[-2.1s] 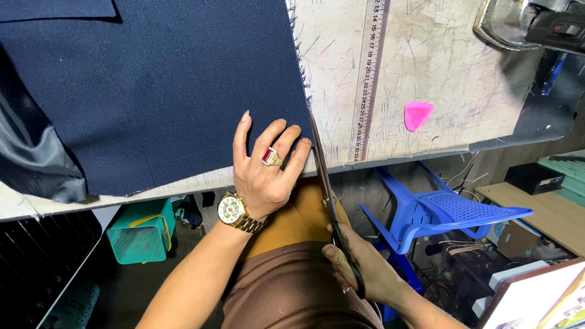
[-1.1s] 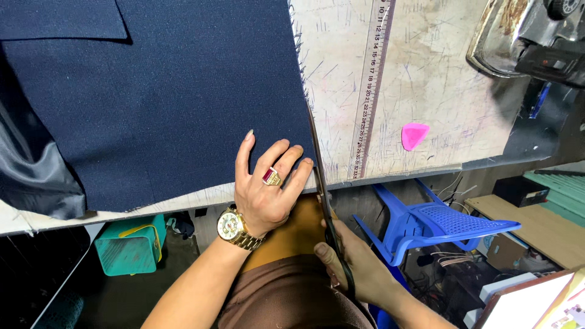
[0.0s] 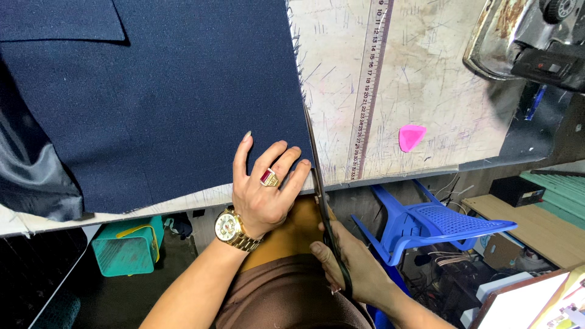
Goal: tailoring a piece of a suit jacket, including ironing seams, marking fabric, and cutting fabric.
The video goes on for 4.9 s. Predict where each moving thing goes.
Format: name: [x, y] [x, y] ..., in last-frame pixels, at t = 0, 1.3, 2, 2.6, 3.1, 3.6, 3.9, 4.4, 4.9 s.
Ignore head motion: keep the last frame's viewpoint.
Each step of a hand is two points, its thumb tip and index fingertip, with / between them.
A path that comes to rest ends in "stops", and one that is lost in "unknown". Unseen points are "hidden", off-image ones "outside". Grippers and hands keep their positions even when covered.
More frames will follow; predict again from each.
large black-handled tailor's shears: [322, 196] [322, 180] [318, 152] [317, 150] [317, 150] [317, 149] [318, 149] [314, 125] [314, 123]
left hand: [301, 163]/[305, 165] [301, 166]/[307, 166] [295, 173]/[305, 168] [296, 173]/[307, 168] [293, 175]/[306, 167] [293, 176]/[306, 167] [297, 173]/[307, 167] [300, 177]/[305, 169] [300, 181]/[305, 170]
right hand: [312, 244]/[313, 233] [308, 236]/[310, 217] [306, 220]/[302, 203] [302, 214]/[299, 201] [304, 217]/[309, 209] [299, 212]/[313, 210] [300, 212]/[311, 206] [300, 195]/[302, 187] [294, 191]/[303, 186]

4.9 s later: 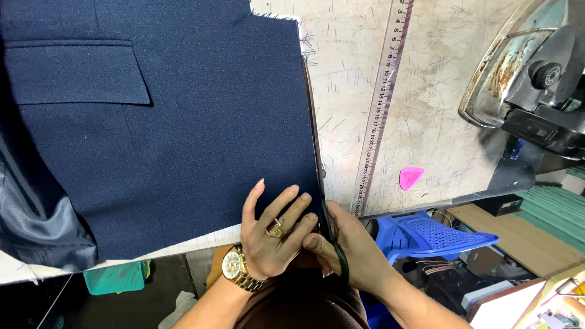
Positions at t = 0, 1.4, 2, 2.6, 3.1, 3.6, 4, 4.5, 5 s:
large black-handled tailor's shears: [320, 170] [319, 152] [318, 146] [348, 159] [350, 179] [377, 191] [401, 120] [386, 75] [385, 85]
navy suit jacket piece with lining: [160, 128] [160, 128] [160, 128] [133, 108] [68, 64] [39, 72] [18, 65] outside outside
thin frayed fabric strip: hidden hidden hidden [341, 132] [370, 143] [379, 128] stops
left hand: [309, 232]/[312, 219] [301, 228]/[308, 217] [303, 222]/[309, 216] [273, 222]/[280, 216] [264, 229]/[267, 224] [268, 231]/[273, 224] [147, 220]/[140, 214] outside outside
right hand: [303, 240]/[309, 229] [301, 218]/[313, 215] [298, 212]/[315, 210] [364, 240]/[329, 200] [360, 233]/[345, 223] [413, 244]/[377, 231] [376, 175]/[382, 146] [361, 139]/[401, 118] [336, 123]/[373, 118]

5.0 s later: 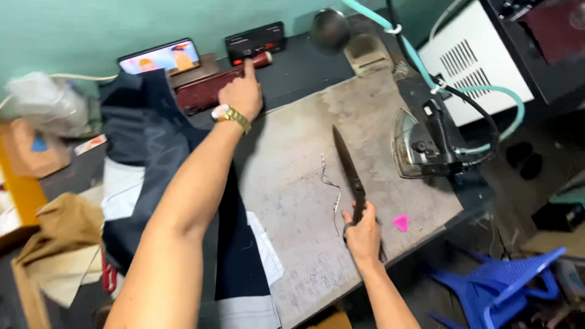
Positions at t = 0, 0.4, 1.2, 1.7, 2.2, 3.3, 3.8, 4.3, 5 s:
large black-handled tailor's shears: [356, 185] [361, 211] [390, 179] [382, 161] [340, 107] [291, 128] [292, 133] [292, 133] hidden
navy suit jacket piece with lining: [165, 164] [165, 164] [165, 164] [165, 164] [165, 164] [200, 236] [213, 217] [201, 214] [238, 175]
red hand brush: [212, 89] [217, 96] [368, 320] [360, 318] [254, 71] stops
left hand: [256, 87]/[247, 71] [264, 70]/[254, 81] [328, 303]/[336, 296] [322, 297]/[331, 288] [274, 116]/[270, 95] [291, 272]/[282, 266] [193, 314]/outside outside [169, 257]/[147, 258]
right hand: [343, 213]/[360, 201] [352, 240]/[361, 229] [382, 211]/[392, 200] [371, 191]/[379, 182] [339, 141]/[348, 127] [315, 153]/[306, 138] [209, 144]/[220, 137] [163, 131]/[179, 121] [319, 127]/[322, 135]

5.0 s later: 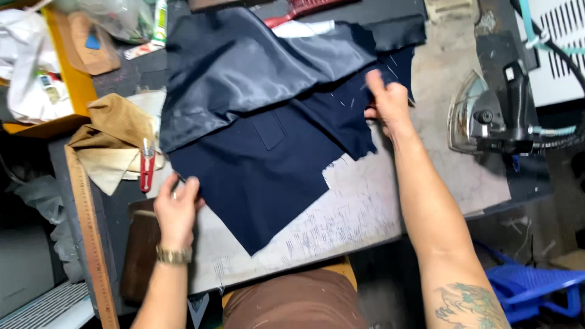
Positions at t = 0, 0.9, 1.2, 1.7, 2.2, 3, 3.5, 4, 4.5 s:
navy suit jacket piece with lining: [274, 114] [280, 145] stops
clear plastic ruler: [408, 139] [408, 139] [408, 139] [408, 139] [397, 202] [312, 226] [307, 224] [261, 225] [246, 232]
left hand: [197, 179]/[177, 176] [242, 218]/[234, 205] [250, 219]/[237, 201] [255, 227]/[249, 216] [354, 256]/[355, 250] [313, 243]/[305, 216] [308, 242]/[303, 217] [255, 255]/[257, 233] [169, 275]/[152, 256]
right hand: [371, 78]/[371, 90] [327, 170]/[333, 154] [327, 177]/[331, 155] [394, 183]/[397, 171] [373, 258]/[379, 248] [351, 190]/[350, 184] [425, 197]/[425, 192] [344, 168]/[343, 158] [400, 155]/[402, 148]

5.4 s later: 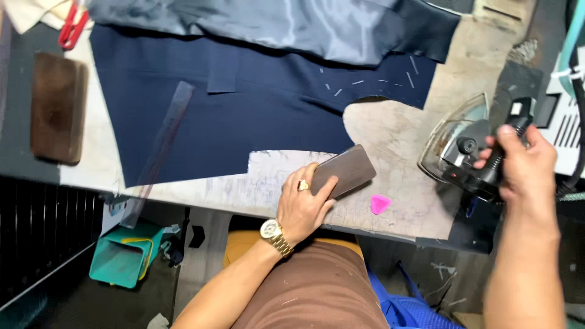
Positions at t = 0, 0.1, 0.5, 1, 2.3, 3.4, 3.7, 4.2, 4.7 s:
clear plastic ruler: [160, 151] [160, 151] [160, 151] [160, 151] [160, 151] [160, 151] [160, 151] [160, 151] [169, 167]
pink triangular tailor's chalk: [379, 204] [379, 204] [379, 204] [379, 204] [379, 204] [379, 204] [381, 203] [380, 217] [330, 229]
dark wooden pressing block: [340, 174] [306, 166] [170, 187] [150, 190] [335, 145] [323, 209] [175, 171] [30, 98] [65, 127]
steam iron with black handle: [477, 151] [472, 157] [334, 160] [266, 155] [474, 153] [490, 127] stops
left hand: [329, 196]/[329, 174] [297, 190]/[295, 171] [192, 203]/[166, 193] [173, 208]/[146, 198] [326, 167]/[328, 146] [315, 231]/[313, 214] [191, 197]/[173, 185] [67, 125]/[40, 108] [176, 182]/[184, 165]
right hand: [496, 130]/[506, 134] [497, 132]/[497, 144] [323, 169]/[333, 150] [234, 195]/[252, 170] [481, 141]/[487, 141] [398, 193]/[405, 184] [376, 208]/[386, 199] [379, 212]/[378, 212] [326, 225]/[329, 220]

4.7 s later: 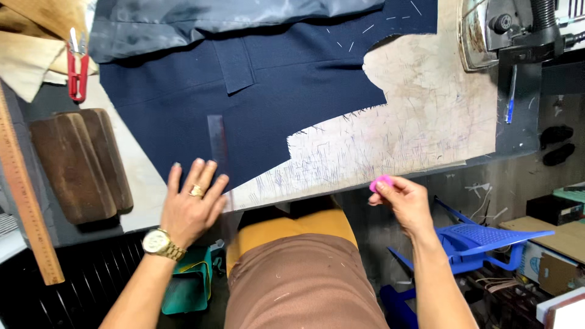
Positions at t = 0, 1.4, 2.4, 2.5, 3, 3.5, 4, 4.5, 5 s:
clear plastic ruler: [222, 178] [282, 146] [281, 144] [280, 145] [280, 146] [279, 147] [279, 147] [279, 147] [272, 148]
pink triangular tailor's chalk: [380, 184] [311, 147] [307, 144] [307, 143] [300, 139] [292, 132] [291, 127] [299, 164] [343, 152]
left hand: [226, 193]/[227, 173] [291, 173]/[283, 139] [290, 174]/[281, 139] [290, 174]/[281, 139] [290, 174]/[281, 139] [289, 173]/[281, 138] [288, 173]/[280, 138] [289, 172]/[281, 138] [268, 181]/[268, 169]
right hand: [376, 181]/[375, 176] [313, 152]/[316, 144] [309, 147]/[311, 138] [309, 146]/[311, 138] [301, 143]/[304, 133] [292, 138]/[295, 128] [291, 133]/[295, 126] [299, 168]/[301, 162] [343, 158]/[347, 149]

